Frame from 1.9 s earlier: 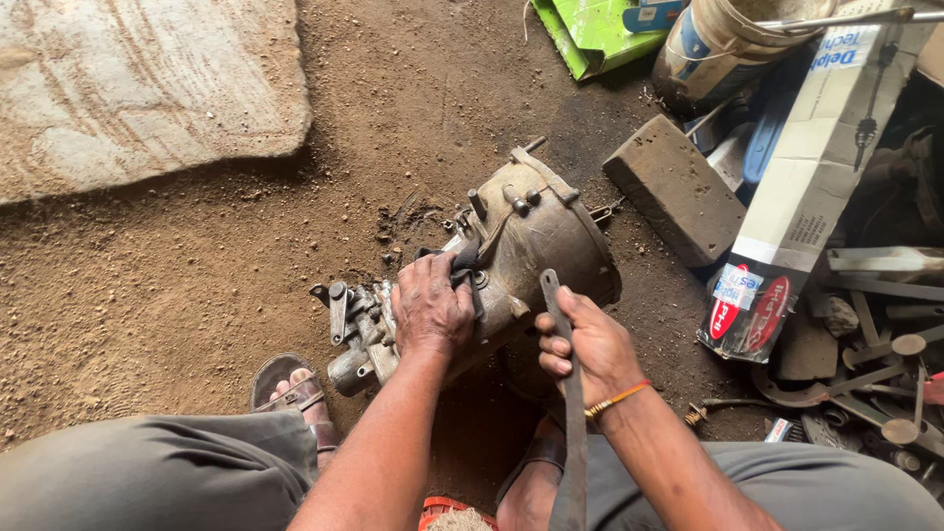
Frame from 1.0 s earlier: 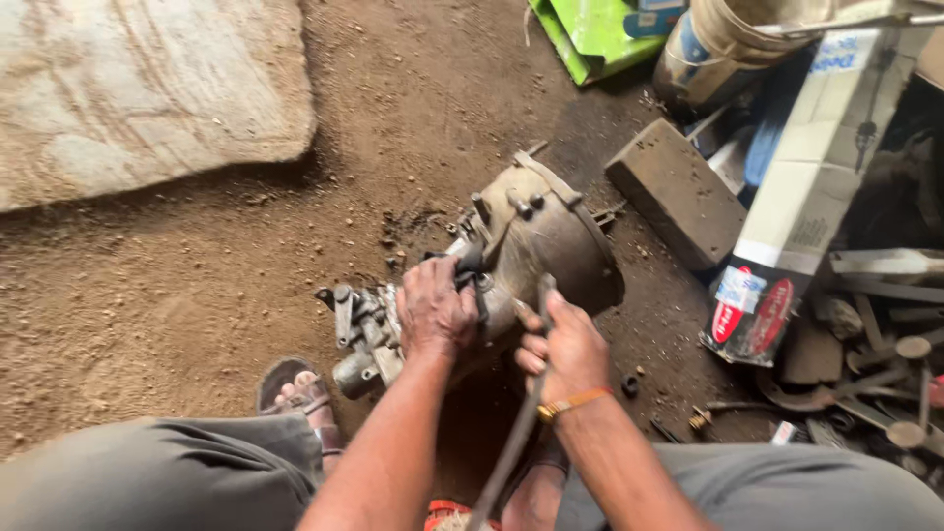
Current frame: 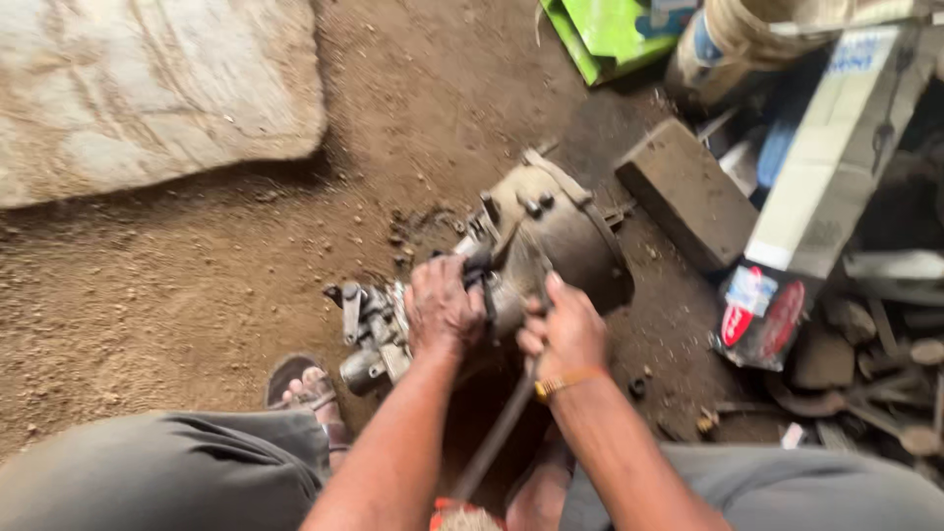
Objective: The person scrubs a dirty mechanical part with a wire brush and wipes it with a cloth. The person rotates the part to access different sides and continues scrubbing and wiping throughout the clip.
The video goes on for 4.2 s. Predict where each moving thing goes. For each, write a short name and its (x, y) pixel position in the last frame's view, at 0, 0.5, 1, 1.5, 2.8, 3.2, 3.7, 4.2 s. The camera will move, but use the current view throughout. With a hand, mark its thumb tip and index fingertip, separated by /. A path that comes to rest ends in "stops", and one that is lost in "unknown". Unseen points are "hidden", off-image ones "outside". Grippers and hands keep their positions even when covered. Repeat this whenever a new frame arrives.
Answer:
flat metal hacksaw blade: (522, 391) (502, 387) (525, 431) (547, 421) (527, 415) (537, 426) (570, 367) (560, 351)
small dark cloth: (474, 271) (472, 268) (468, 263) (470, 264) (468, 268) (457, 260) (434, 268) (435, 267)
left hand: (476, 289)/(461, 258) (476, 283)/(460, 252) (472, 281)/(457, 251) (471, 282)/(457, 250) (471, 281)/(456, 251) (460, 267)/(444, 249) (430, 273)/(416, 261) (432, 275)/(421, 261)
right hand: (556, 274)/(552, 283) (548, 266)/(542, 273) (513, 356)/(513, 337) (562, 317)/(558, 317) (550, 307)/(552, 311) (530, 315)/(530, 320) (538, 332)/(539, 289) (537, 319)/(524, 287)

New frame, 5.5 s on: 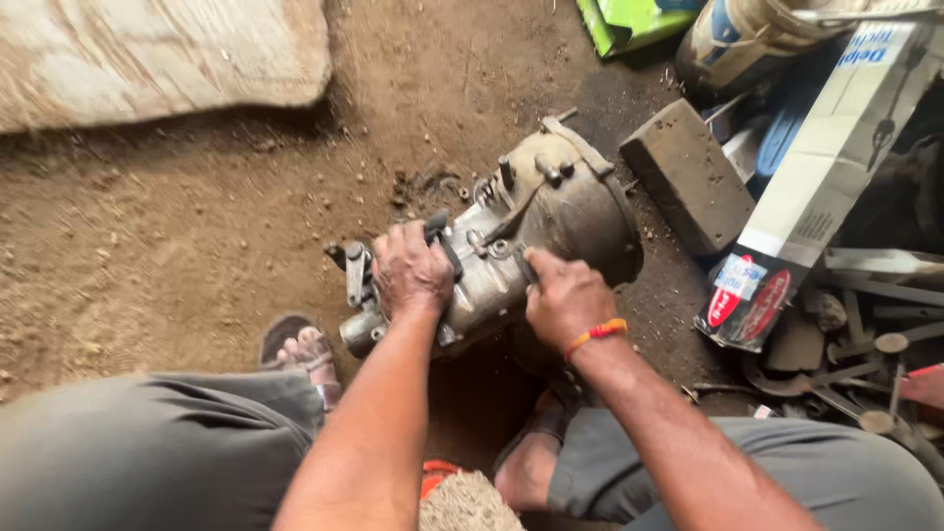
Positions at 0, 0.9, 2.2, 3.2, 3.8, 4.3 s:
flat metal hacksaw blade: (568, 322) (580, 313) (578, 320) (631, 331) (617, 320) (617, 283)
right hand: (534, 286)/(529, 256) (540, 274)/(532, 242) (541, 287)/(532, 253) (546, 286)/(523, 268) (529, 272)/(513, 263) (536, 254)/(530, 249)

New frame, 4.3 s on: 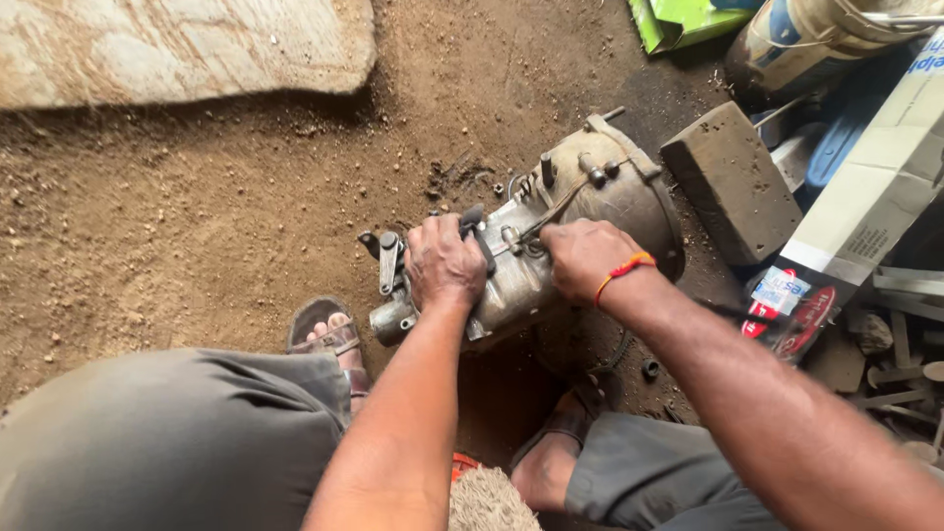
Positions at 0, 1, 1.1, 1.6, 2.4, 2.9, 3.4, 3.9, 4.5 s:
flat metal hacksaw blade: (646, 288) (658, 285) (652, 299) (597, 347) (604, 351) (541, 381) (597, 328) (598, 327) (595, 334)
right hand: (564, 254)/(558, 249) (557, 263)/(547, 255) (558, 282)/(542, 275) (525, 292)/(524, 261) (514, 282)/(533, 275) (511, 273)/(530, 267) (542, 291)/(537, 275) (534, 287)/(533, 268) (531, 292)/(529, 270)

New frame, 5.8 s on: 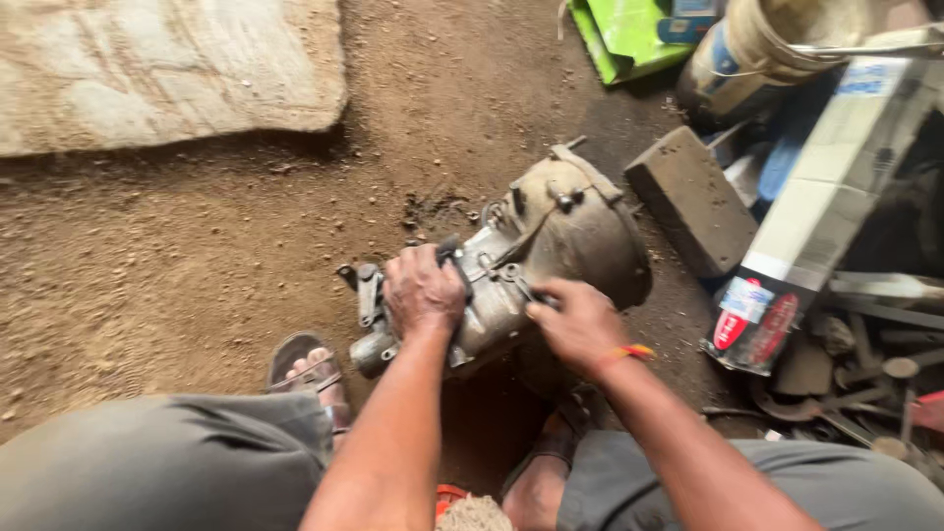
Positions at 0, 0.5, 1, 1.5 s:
flat metal hacksaw blade: (597, 342) (615, 367) (595, 415) (617, 471)
small dark cloth: (450, 261) (452, 284) (464, 323) (426, 323)
left hand: (450, 265)/(434, 254) (446, 299)/(445, 283) (487, 362)/(461, 316) (544, 325)/(529, 311)
right hand: (529, 306)/(535, 285) (580, 294)/(589, 267) (569, 336)/(578, 313) (554, 368)/(558, 348)

